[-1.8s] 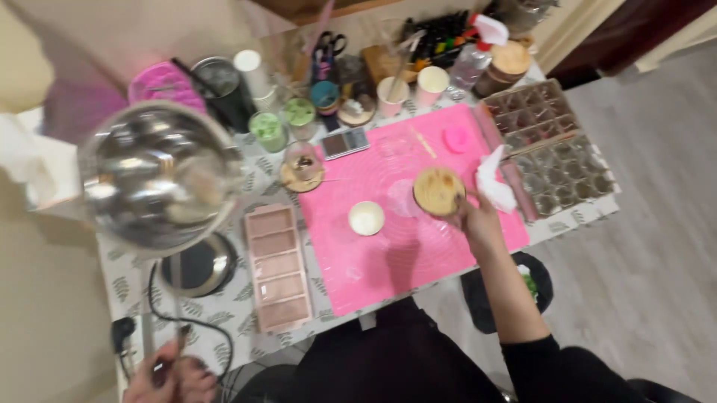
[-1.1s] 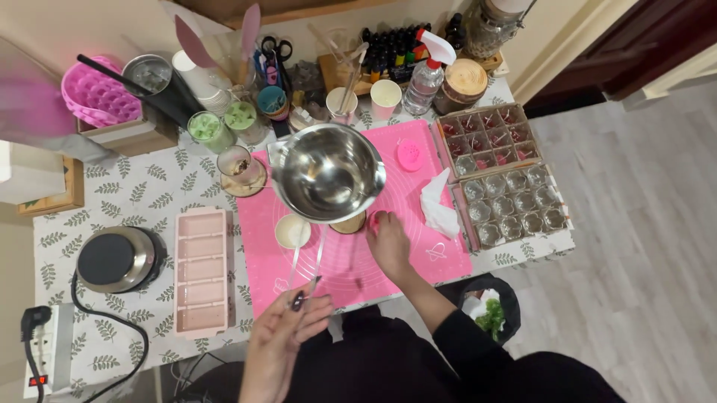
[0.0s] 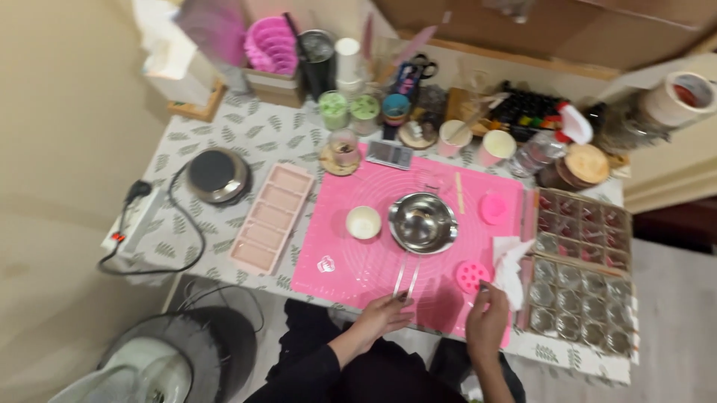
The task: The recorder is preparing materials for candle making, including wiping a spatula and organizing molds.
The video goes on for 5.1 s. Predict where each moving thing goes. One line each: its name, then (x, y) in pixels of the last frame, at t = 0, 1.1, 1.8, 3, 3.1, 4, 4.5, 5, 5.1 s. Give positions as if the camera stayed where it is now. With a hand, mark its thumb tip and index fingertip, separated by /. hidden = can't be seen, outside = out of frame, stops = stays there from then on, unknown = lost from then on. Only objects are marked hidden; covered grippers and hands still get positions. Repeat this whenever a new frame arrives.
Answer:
pale pink five-cavity tray mold: (271, 218) (268, 208) (273, 210) (268, 219) (266, 219) (234, 115) (256, 97) (262, 105) (265, 107)
left hand: (399, 301)/(406, 297) (231, 259)/(244, 261) (226, 255)/(233, 252) (204, 239)/(211, 237) (202, 240)/(207, 237) (156, 110)/(163, 113) (194, 79)/(194, 82) (199, 81)/(206, 86) (201, 82)/(209, 87)
right hand: (481, 292)/(481, 285) (290, 146)/(289, 146) (301, 160)/(302, 162) (319, 193)/(316, 198) (316, 192)/(313, 197) (306, 111)/(302, 115) (318, 108)/(315, 109) (325, 122)/(323, 123) (327, 125)/(325, 124)

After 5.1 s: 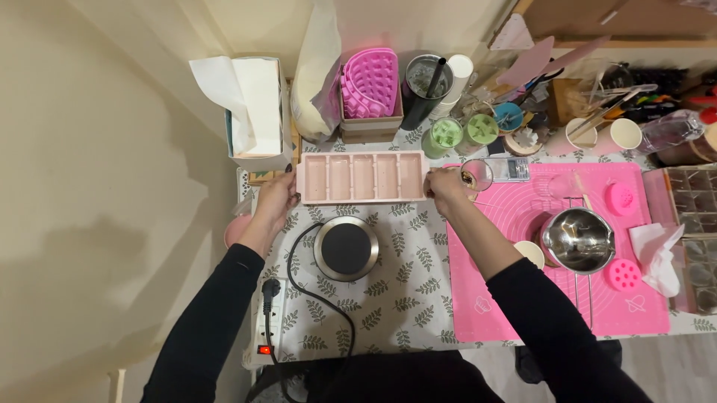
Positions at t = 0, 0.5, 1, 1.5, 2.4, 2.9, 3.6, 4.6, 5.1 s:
glass with pink candle and dried petals: (474, 176) (474, 176) (474, 176) (474, 176) (474, 176) (474, 176) (466, 195) (552, 210) (590, 234)
left hand: (291, 173)/(301, 176) (297, 167)/(309, 172) (302, 162)/(312, 169) (308, 164)/(318, 171) (310, 275)/(261, 246) (507, 291)/(506, 288) (487, 223)/(459, 192) (601, 230)/(594, 186) (641, 249)/(642, 207)
right hand: (428, 176)/(426, 176) (423, 176)/(420, 171) (421, 169)/(418, 165) (422, 169)/(421, 164) (443, 280)/(434, 268) (578, 268)/(563, 283) (639, 272)/(624, 262) (606, 271)/(593, 261) (602, 272)/(588, 261)

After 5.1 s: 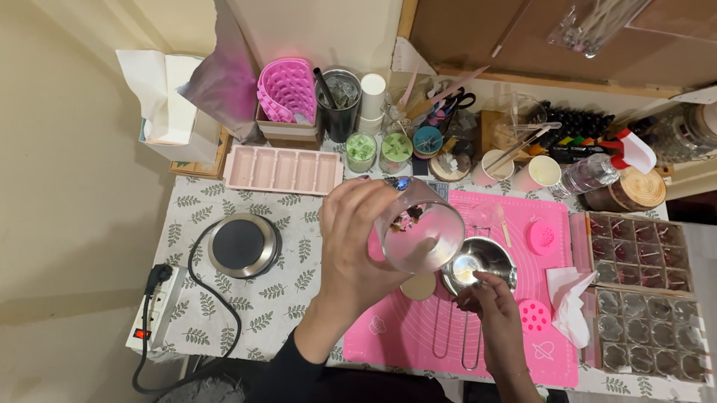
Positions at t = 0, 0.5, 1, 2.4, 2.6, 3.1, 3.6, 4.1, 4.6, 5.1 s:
glass with pink candle and dried petals: (416, 231) (414, 235) (394, 226) (377, 252) (364, 255) (346, 257) (345, 255) (348, 257) (344, 256) (365, 260)
left hand: (430, 242)/(395, 190) (430, 276)/(390, 201) (416, 271)/(388, 209) (403, 273)/(367, 239) (394, 276)/(363, 248) (373, 279)/(342, 249) (371, 278)/(337, 245) (372, 279)/(336, 245) (371, 280)/(338, 246) (381, 286)/(357, 246)
right hand: (481, 288)/(474, 276) (479, 296)/(472, 284) (479, 301)/(472, 288) (484, 293)/(478, 283) (488, 286)/(478, 282) (492, 275)/(472, 282) (475, 277)/(464, 280) (472, 277)/(463, 275) (468, 279)/(459, 277) (471, 277)/(466, 274)

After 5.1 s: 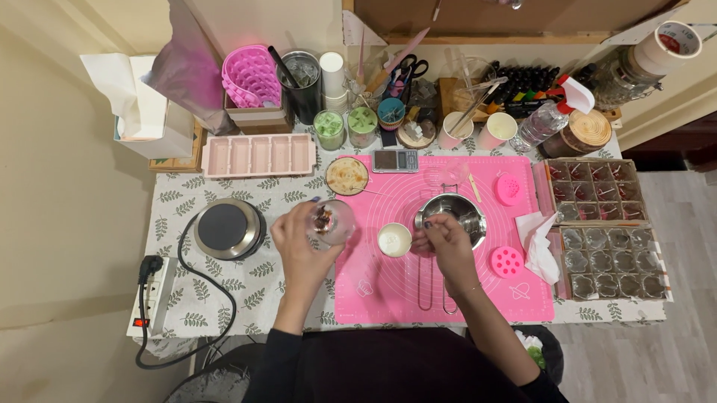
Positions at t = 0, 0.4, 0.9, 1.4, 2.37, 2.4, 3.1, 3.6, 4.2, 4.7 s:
steel melting pot with long handle: (451, 222) (451, 222) (451, 222) (451, 222) (464, 224) (466, 225) (477, 192) (524, 215) (552, 221) (520, 218)
glass with pink candle and dried petals: (329, 222) (336, 195) (341, 163) stops
crumpled white tissue: (538, 243) (538, 243) (538, 243) (538, 243) (555, 236) (563, 236) (592, 270) (562, 260) (575, 273) (593, 258)
left hand: (344, 241)/(315, 205) (353, 212)/(324, 176) (354, 174)/(329, 149) (345, 217)/(315, 194) (470, 286)/(460, 284) (472, 284)/(464, 282) (464, 269)/(459, 283) (498, 297)/(491, 315) (524, 297)/(507, 320) (512, 296)/(507, 320)
right hand: (430, 225)/(425, 223) (452, 214)/(432, 220) (458, 247)/(451, 238) (489, 279)/(485, 273) (557, 247)/(559, 242) (562, 247)/(565, 242) (590, 267)/(587, 250) (561, 237)/(545, 210) (602, 209)/(551, 203) (585, 214)/(562, 198)

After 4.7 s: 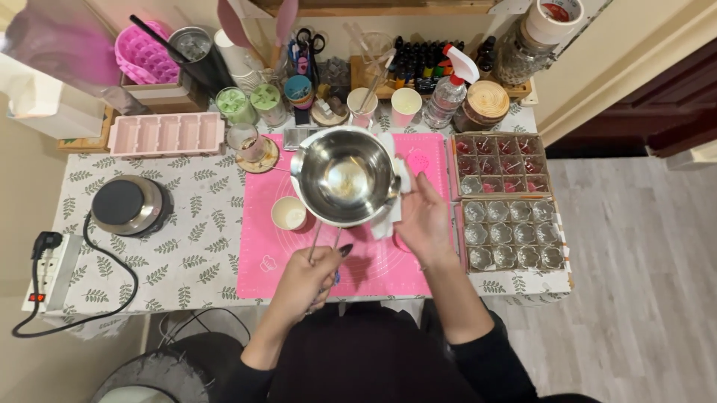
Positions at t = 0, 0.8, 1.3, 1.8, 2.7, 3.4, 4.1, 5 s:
steel melting pot with long handle: (345, 176) (316, 179) (322, 176) (316, 179) (319, 181) (316, 184) stops
crumpled white tissue: (391, 207) (409, 227) (420, 227) (419, 232) (418, 240) stops
left hand: (341, 252)/(332, 274) (319, 259)/(311, 284) (326, 257)/(318, 280) (325, 259)/(318, 283) (325, 260)/(318, 286) (326, 261)/(322, 283) (323, 263)/(319, 285) (323, 263)/(316, 289)
right hand: (420, 174)/(395, 158) (412, 220)/(411, 208) (426, 217)/(433, 196) (385, 226)/(372, 205) (386, 223)/(375, 198) (384, 216)/(371, 191) (385, 216)/(374, 198) (385, 206)/(369, 190)

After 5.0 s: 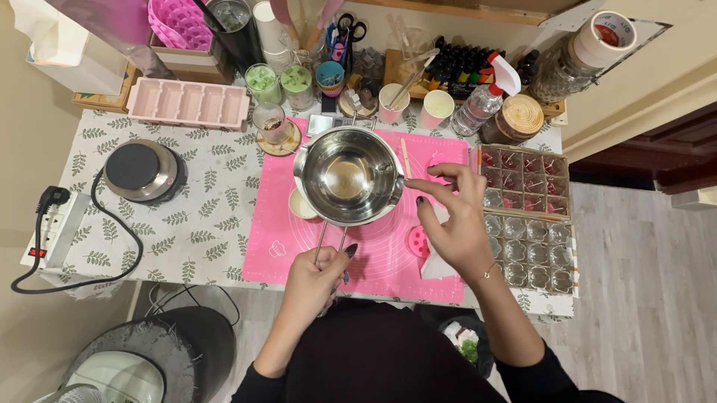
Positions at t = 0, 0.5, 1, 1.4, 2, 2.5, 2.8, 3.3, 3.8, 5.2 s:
steel melting pot with long handle: (350, 176) (362, 181) (351, 188) (328, 179) (218, 200) (230, 178) (238, 170) (234, 174) (221, 174) (210, 172)
left hand: (346, 253)/(336, 278) (348, 259)/(335, 281) (341, 263)/(328, 288) (330, 253)/(325, 276) (249, 264)/(251, 285) (241, 245)/(235, 273) (230, 240)/(217, 260) (219, 242)/(204, 260) (216, 241)/(205, 265) (215, 240)/(210, 261)
right hand: (422, 206)/(409, 186) (402, 212)/(398, 201) (402, 188)/(398, 179) (410, 150)/(411, 145) (321, 198)/(321, 196) (304, 189)/(302, 183) (274, 194)/(268, 184) (261, 200)/(256, 185) (319, 194)/(319, 191) (315, 221)/(316, 213)

